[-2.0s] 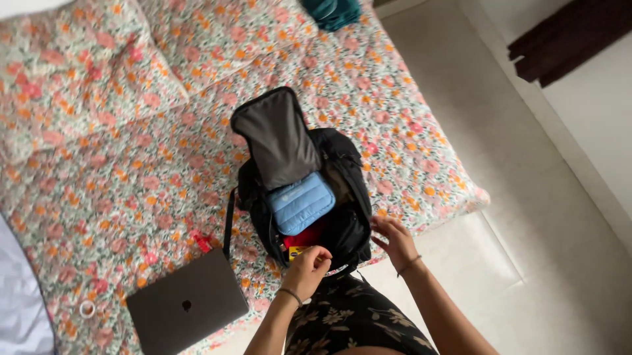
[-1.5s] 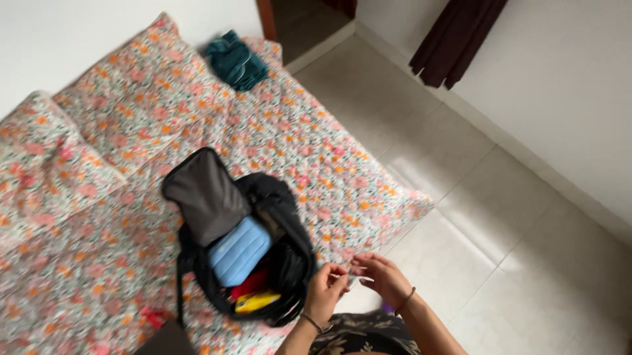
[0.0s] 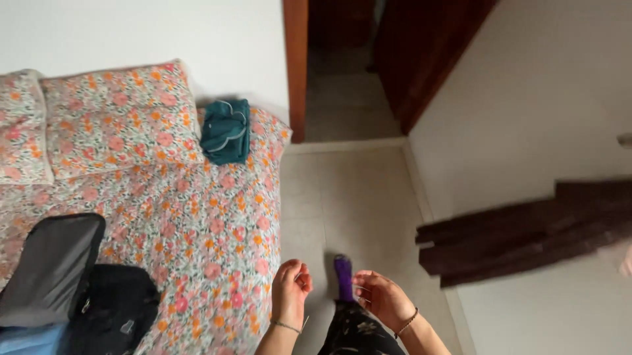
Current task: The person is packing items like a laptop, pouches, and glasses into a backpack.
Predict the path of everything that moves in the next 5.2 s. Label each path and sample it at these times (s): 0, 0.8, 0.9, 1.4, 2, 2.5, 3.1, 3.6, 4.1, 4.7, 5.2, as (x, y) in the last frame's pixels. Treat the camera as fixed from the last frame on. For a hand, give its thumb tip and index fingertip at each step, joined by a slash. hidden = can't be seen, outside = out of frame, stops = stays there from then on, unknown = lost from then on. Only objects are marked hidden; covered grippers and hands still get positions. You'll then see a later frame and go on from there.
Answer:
folded teal satin pajamas: (226, 131) (226, 131) (226, 131) (226, 131) (226, 131) (220, 126) (236, 134) (249, 165) (283, 242) outside outside
left hand: (298, 264)/(299, 263) (253, 159)/(255, 160) (246, 149)/(247, 148) (246, 146)/(250, 147) (234, 152)/(234, 171) (229, 149)/(232, 157) (249, 153)/(248, 163) (267, 167)/(256, 181) (290, 245)/(284, 245) outside outside
right hand: (367, 276)/(358, 273) (303, 113)/(298, 118) (295, 107)/(292, 111) (263, 104)/(264, 109) (243, 110)/(251, 114) (232, 108)/(235, 112) (244, 116)/(242, 119) (269, 153)/(256, 161) (318, 223)/(304, 233) outside outside

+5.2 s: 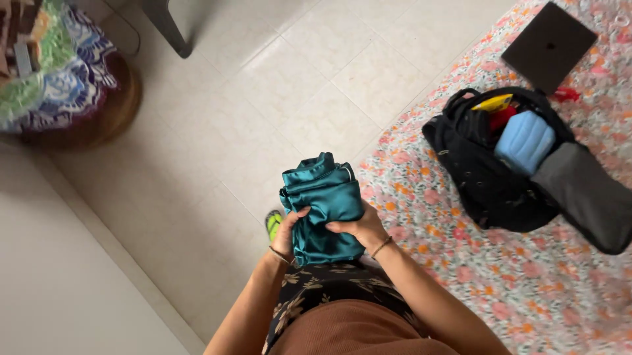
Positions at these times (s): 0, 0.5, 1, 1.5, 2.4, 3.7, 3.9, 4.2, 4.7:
folded teal satin pajamas: (322, 209) (281, 143) (361, 92) (426, 52) (530, 37) (552, 85) (563, 83) (557, 104) (519, 137)
left hand: (305, 209)/(320, 205) (264, 142)/(283, 145) (352, 96)/(357, 100) (413, 59)/(415, 68) (520, 37)/(509, 54) (545, 79)/(528, 88) (556, 77)/(540, 88) (546, 97)/(540, 109) (515, 133)/(515, 137)
right hand: (330, 228)/(332, 205) (289, 169)/(302, 157) (352, 118)/(367, 116) (408, 73)/(419, 83) (495, 91)/(486, 94) (510, 147)/(499, 140) (498, 142)/(491, 139) (520, 123)/(508, 123) (505, 121)/(493, 124)

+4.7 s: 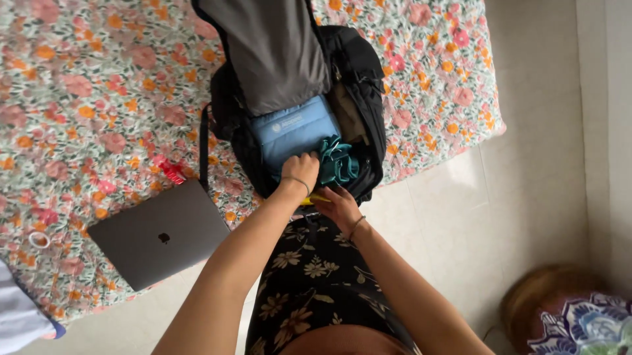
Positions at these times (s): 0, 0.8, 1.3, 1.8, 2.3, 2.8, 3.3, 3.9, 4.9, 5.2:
folded teal satin pajamas: (334, 164) (305, 168) (304, 160) (303, 167) (310, 164) (300, 159) (300, 164) hidden hidden hidden
black backpack: (299, 118) (299, 118) (299, 118) (299, 118) (299, 118) (307, 114) (276, 126) (310, 137) (308, 128) (308, 128)
left hand: (311, 166)/(310, 161) (313, 217)/(314, 207) (283, 185)/(294, 170) (283, 181)/(287, 169) (294, 180)/(286, 160) (320, 144)/(299, 130) (316, 147)/(296, 132) (311, 227)/(290, 211) (337, 117)/(326, 101) (336, 118)/(324, 101)
right hand: (329, 188)/(324, 186) (325, 178)/(329, 167) (321, 180)/(298, 159) (314, 189)/(294, 152) (319, 57)/(332, 47) outside (313, 120)/(334, 106) (372, 217)/(364, 215) (341, 80)/(333, 62) (349, 86)/(352, 88)

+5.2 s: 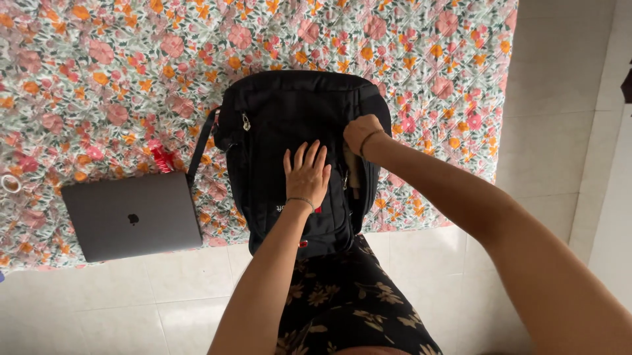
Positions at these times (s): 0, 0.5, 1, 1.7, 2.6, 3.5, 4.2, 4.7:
black backpack: (304, 161) (300, 162) (302, 160) (303, 144) (307, 147) (309, 147) (308, 159) (306, 157)
left hand: (329, 166)/(323, 146) (328, 173)/(324, 153) (318, 214)/(318, 198) (341, 236)/(344, 243) (345, 250)/(342, 252) (252, 258)/(245, 250) (241, 120)/(244, 110) (239, 153)/(240, 149)
right hand: (353, 137)/(356, 138) (358, 187)/(362, 184) (363, 235)/(364, 229) (352, 251)/(354, 247) (352, 236)/(359, 244) (296, 274)/(303, 277) (263, 132)/(271, 135) (228, 138)/(254, 138)

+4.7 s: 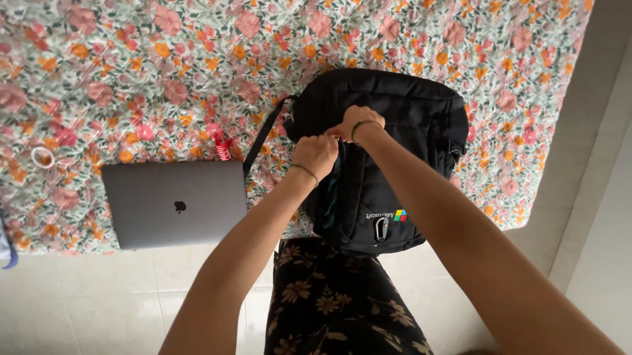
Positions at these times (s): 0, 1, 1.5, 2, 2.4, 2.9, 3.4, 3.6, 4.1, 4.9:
black backpack: (377, 158) (374, 152) (376, 152) (397, 184) (460, 304) (454, 277) (450, 215) (418, 182) (412, 205) (405, 187)
left hand: (328, 150)/(327, 146) (320, 244)/(317, 243) (340, 249)/(335, 252) (359, 270)/(353, 288) (401, 295)/(389, 299) (425, 324)/(408, 308) (341, 216)/(333, 204) (327, 179)/(319, 172) (313, 199)/(316, 203) (304, 181)/(299, 182)
right hand: (325, 134)/(348, 136) (321, 236)/(317, 233) (365, 276)/(357, 241) (391, 288)/(395, 265) (470, 324)/(491, 293) (459, 247)/(495, 233) (432, 253)/(452, 228) (433, 257)/(420, 247) (382, 331)/(386, 296) (391, 329)/(400, 324)

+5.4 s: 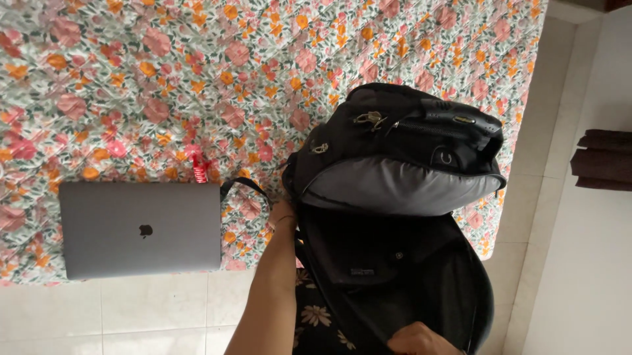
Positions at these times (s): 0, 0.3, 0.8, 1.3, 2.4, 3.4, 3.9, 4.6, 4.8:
black backpack: (395, 202) (398, 207) (403, 214) (440, 232) (387, 203) (369, 183) (381, 178) (387, 127) (392, 125)
left hand: (291, 202)/(285, 205) (291, 204)/(275, 200) (482, 276)/(458, 260) (491, 287)/(460, 279) (458, 344)/(453, 331) (397, 260)/(383, 257) (333, 177)/(320, 173) (349, 110)/(321, 111) (370, 178)/(356, 159)
right hand: outside/(419, 351) outside outside (523, 244)/(501, 249) (418, 206)/(422, 210) (423, 194)/(429, 186) (435, 166)/(432, 160) (441, 96)/(453, 100) (406, 169)/(424, 144)

